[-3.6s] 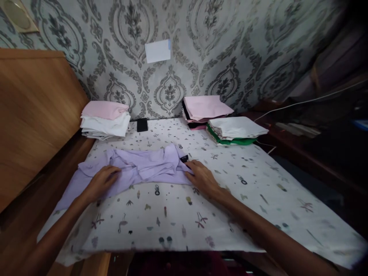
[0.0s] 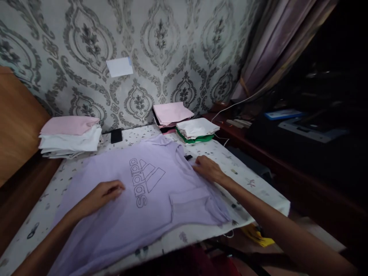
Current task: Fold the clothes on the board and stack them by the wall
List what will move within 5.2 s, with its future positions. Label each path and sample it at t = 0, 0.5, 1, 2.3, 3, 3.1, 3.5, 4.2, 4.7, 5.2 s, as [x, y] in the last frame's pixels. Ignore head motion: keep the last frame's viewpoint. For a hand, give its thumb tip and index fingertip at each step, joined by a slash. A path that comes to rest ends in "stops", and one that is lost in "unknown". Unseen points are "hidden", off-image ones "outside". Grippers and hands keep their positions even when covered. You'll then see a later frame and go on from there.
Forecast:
left hand: [123, 189]/[124, 193] [176, 144]/[180, 143] [182, 144]/[185, 142] [85, 158]/[85, 158] [102, 170]/[98, 163] [96, 171]/[91, 165] [100, 158]/[101, 155] [151, 149]/[151, 137] [142, 135]/[143, 130] [131, 159]/[130, 151]
right hand: [194, 165]/[196, 165] [200, 164]/[200, 164] [207, 163]/[207, 162] [158, 131]/[162, 128] [155, 140]/[153, 139] [157, 138]/[155, 137] [157, 135]/[158, 135] [160, 146]/[160, 144] [162, 132]/[160, 126] [164, 148]/[165, 141]

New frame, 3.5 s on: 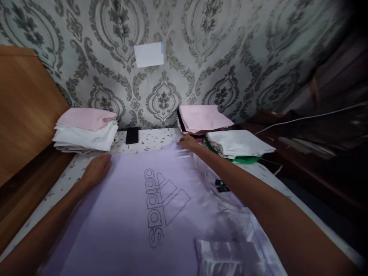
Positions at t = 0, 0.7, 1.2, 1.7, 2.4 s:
left hand: [111, 162]/[112, 158] [170, 160]/[171, 145] [161, 142]/[163, 135] [145, 169]/[145, 158] [116, 199]/[115, 182]
right hand: [178, 143]/[181, 143] [184, 162]/[184, 159] [188, 142]/[186, 134] [187, 162]/[188, 153] [184, 202]/[179, 186]

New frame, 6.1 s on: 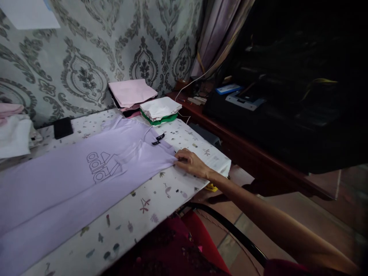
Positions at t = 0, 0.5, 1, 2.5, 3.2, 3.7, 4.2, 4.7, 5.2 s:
lavender Adidas T-shirt: [92, 172] [94, 168] [100, 164] [94, 171] [94, 175] [92, 175] [95, 174] [92, 174] [91, 175]
right hand: [173, 162]/[176, 164] [171, 156]/[174, 160] [173, 155]/[171, 153] [153, 166]/[148, 155] [138, 168]/[132, 160] [116, 179]/[109, 169] [115, 179]/[110, 169] [115, 192]/[106, 191] [123, 175]/[121, 176]

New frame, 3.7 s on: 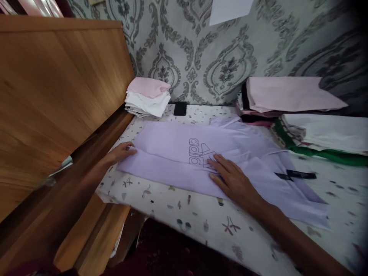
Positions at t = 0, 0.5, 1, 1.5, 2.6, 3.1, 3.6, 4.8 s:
lavender Adidas T-shirt: [195, 156] [196, 157] [196, 156] [197, 156] [195, 157] [194, 159] [194, 160] [187, 160]
left hand: [137, 151]/[134, 151] [133, 154]/[131, 151] [172, 183]/[178, 167] [201, 186]/[211, 181] [200, 188]/[215, 179] [157, 149]/[162, 140] [154, 121]/[158, 118] unknown
right hand: [211, 175]/[207, 161] [210, 174]/[207, 162] [209, 185]/[199, 178] [228, 179]/[219, 177] [224, 166]/[218, 154] [239, 120]/[238, 117] [237, 118]/[232, 116] [274, 144]/[270, 141]

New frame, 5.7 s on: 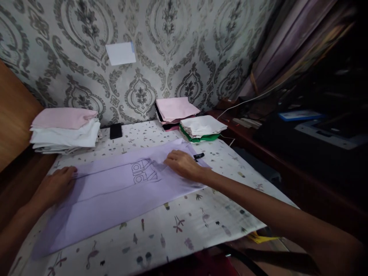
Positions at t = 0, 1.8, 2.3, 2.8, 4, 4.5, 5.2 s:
lavender Adidas T-shirt: [133, 181] [141, 173] [137, 175] [136, 177] stops
left hand: [77, 174]/[79, 173] [175, 159]/[178, 160] [171, 158]/[173, 159] [177, 173]/[180, 172] [164, 172]/[167, 165] [162, 166]/[164, 162] [135, 155]/[134, 154]

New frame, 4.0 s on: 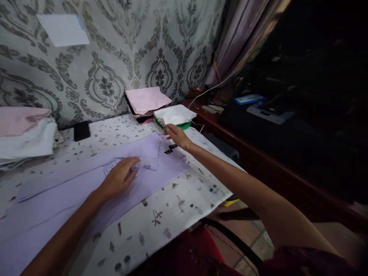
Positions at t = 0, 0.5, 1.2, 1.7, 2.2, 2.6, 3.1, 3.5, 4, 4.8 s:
left hand: [137, 169]/[140, 161] [135, 163]/[137, 158] [104, 156]/[104, 155] [95, 160]/[97, 158] [91, 164]/[96, 159] [105, 177]/[109, 171] [19, 192]/[31, 189] [13, 178]/[23, 173] [45, 194]/[51, 186] [7, 196]/[23, 199]
right hand: [167, 129]/[161, 127] [162, 143]/[157, 143] [163, 133]/[163, 135] [157, 134]/[156, 135] [158, 132]/[156, 133] [122, 161]/[120, 156] [109, 163]/[108, 164] [41, 183]/[38, 168] [30, 171]/[39, 174] [85, 177]/[85, 175]

